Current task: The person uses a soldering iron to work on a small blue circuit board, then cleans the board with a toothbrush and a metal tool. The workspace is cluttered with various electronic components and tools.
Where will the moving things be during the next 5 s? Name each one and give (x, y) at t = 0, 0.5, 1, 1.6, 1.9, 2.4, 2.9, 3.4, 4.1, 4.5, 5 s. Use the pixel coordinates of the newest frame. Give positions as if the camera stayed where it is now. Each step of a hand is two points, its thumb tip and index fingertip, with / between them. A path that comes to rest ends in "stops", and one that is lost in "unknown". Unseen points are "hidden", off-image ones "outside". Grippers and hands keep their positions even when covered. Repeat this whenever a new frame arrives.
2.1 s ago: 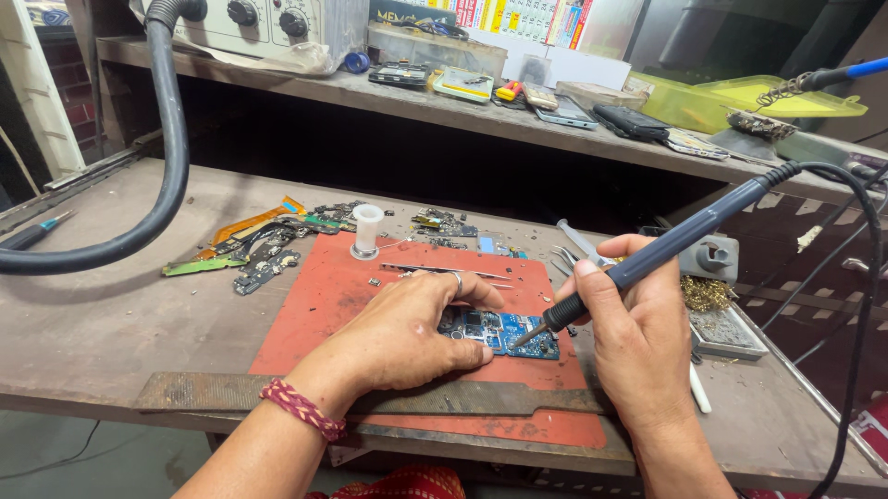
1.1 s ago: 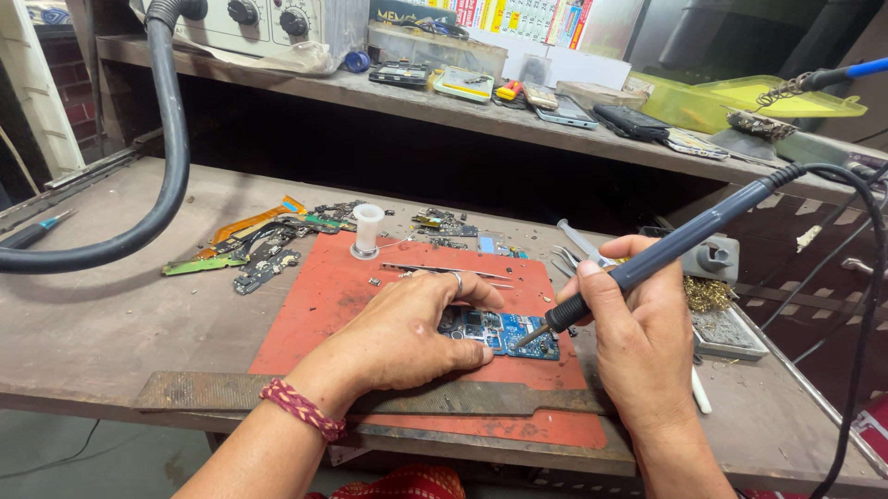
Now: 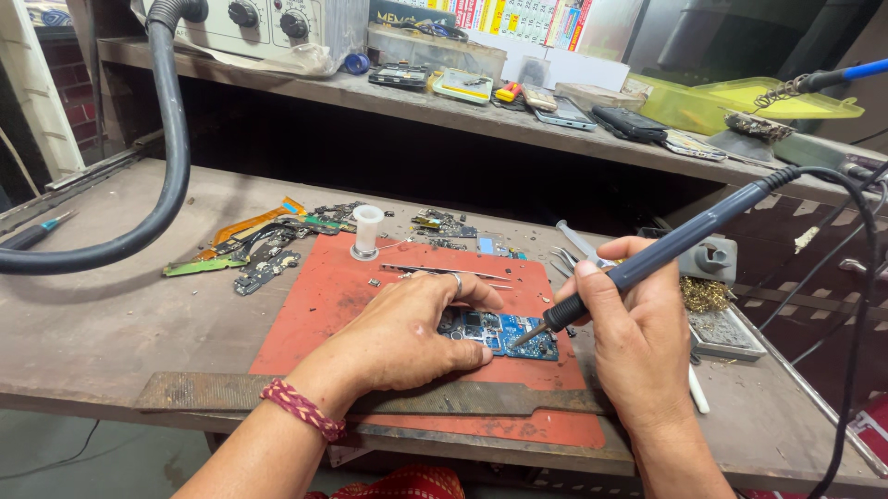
gray-blue soldering iron: (658, 255) (658, 253) (661, 254) (656, 254) (662, 253) (663, 253) (662, 254) (671, 258) stops
right hand: (588, 263)/(602, 251) (589, 265)/(603, 253) (592, 266)/(606, 254) (589, 263)/(601, 251) (595, 264)/(606, 251) (596, 263)/(607, 251) (596, 264)/(607, 252) (602, 259)/(614, 252) (612, 262)/(616, 264) (613, 259)/(614, 263) (626, 256)/(613, 265)

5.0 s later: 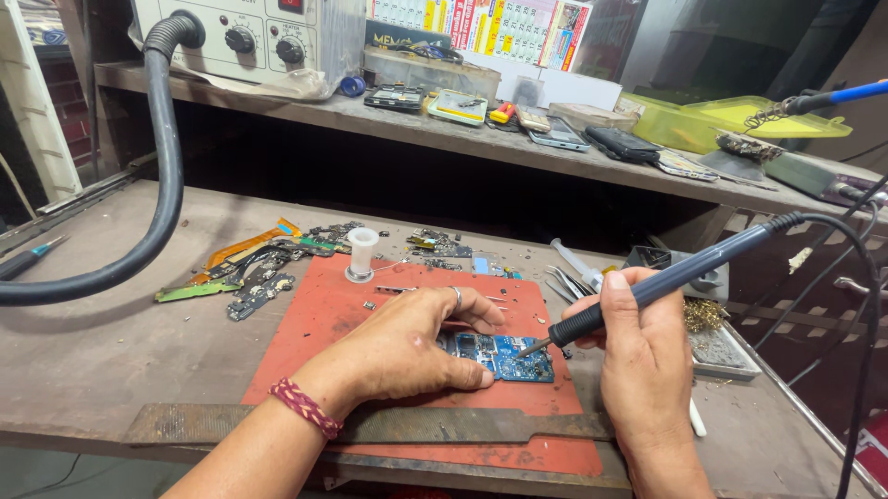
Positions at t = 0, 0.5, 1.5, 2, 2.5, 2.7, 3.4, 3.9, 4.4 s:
gray-blue soldering iron: (665, 281) (663, 280) (674, 277) (779, 259) (870, 272) (871, 275) (794, 271) (791, 273) (778, 276)
left hand: (486, 382)/(497, 326) (483, 382)/(494, 328) (487, 368)/(493, 315) (477, 348)/(479, 290) (486, 353)/(482, 309) (480, 356)/(475, 316) (486, 363)/(481, 317) stops
right hand: (622, 275)/(609, 283) (617, 274)/(604, 282) (629, 268)/(613, 279) (724, 242)/(706, 255) (807, 250)/(802, 260) (818, 248)/(817, 256) (742, 255)/(736, 261) (738, 255)/(737, 260) (728, 260)/(723, 265)

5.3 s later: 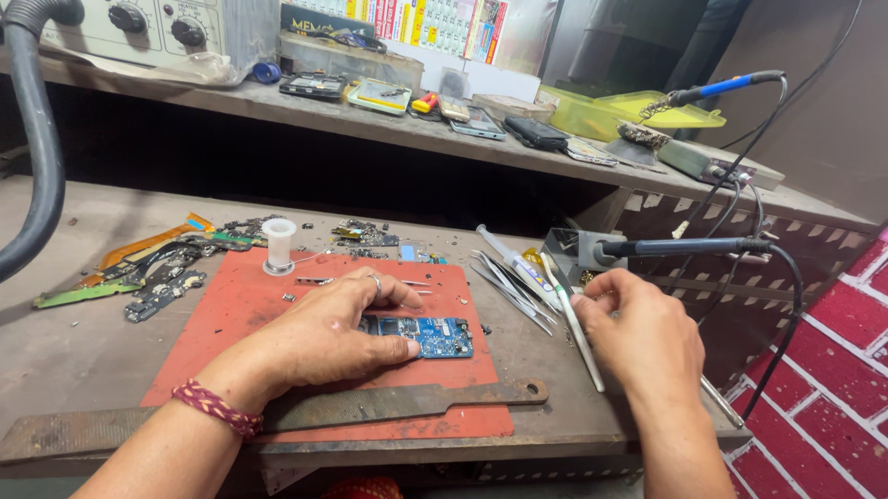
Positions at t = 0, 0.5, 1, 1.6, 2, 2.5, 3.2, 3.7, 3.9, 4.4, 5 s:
white and green toothbrush: (573, 319) (578, 303) (524, 270) (484, 306) (496, 302) (495, 307) (494, 306) (494, 303) (494, 308) stops
left hand: (419, 352)/(417, 307) (420, 363)/(420, 306) (405, 345)/(406, 283) (400, 354)/(400, 275) (400, 352)/(398, 277) (405, 357)/(394, 273) (405, 354)/(393, 265) (407, 355)/(395, 270) (409, 357)/(397, 274) (412, 355)/(402, 271) (415, 359)/(405, 274)
right hand: (580, 303)/(596, 295) (579, 314)/(590, 293) (528, 276)/(521, 260) (482, 310)/(481, 301) (495, 304)/(504, 303) (492, 310)/(505, 310) (491, 309)/(509, 308) (495, 305)/(508, 304) (496, 310)/(509, 309) (497, 319)/(496, 309) (497, 317)/(501, 309)

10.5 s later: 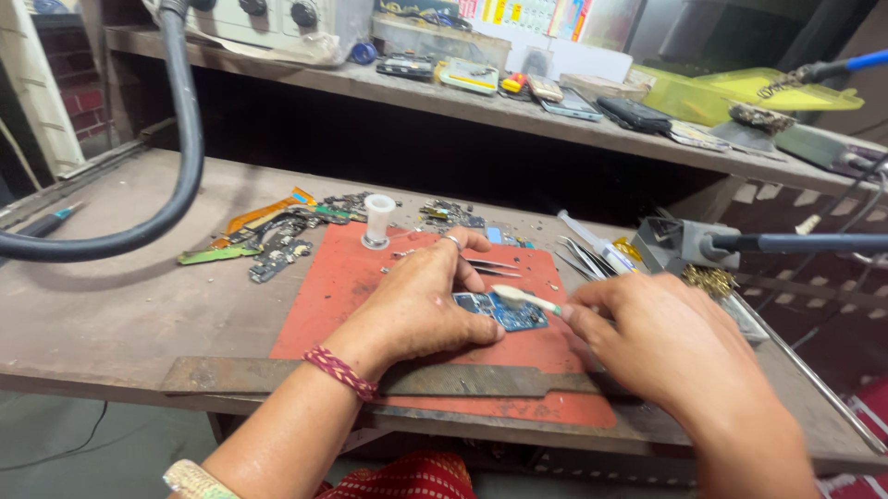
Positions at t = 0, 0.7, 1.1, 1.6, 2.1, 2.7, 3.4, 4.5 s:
white and green toothbrush: (569, 313) (556, 312) (565, 322) (587, 293) (578, 314) (583, 315) (593, 295) (556, 305)
left hand: (493, 336)/(484, 251) (489, 335)/(479, 256) (491, 334)/(481, 253) (489, 337)/(488, 255) (489, 337)/(487, 249) (486, 333)/(483, 252) (489, 337)/(484, 248) (463, 343)/(473, 250)
right hand: (575, 316)/(575, 314) (567, 321)/(562, 313) (571, 325)/(564, 311) (591, 293)/(580, 280) (555, 312)/(567, 315) (571, 315)/(576, 322) (573, 291)/(579, 289) (534, 304)/(538, 312)

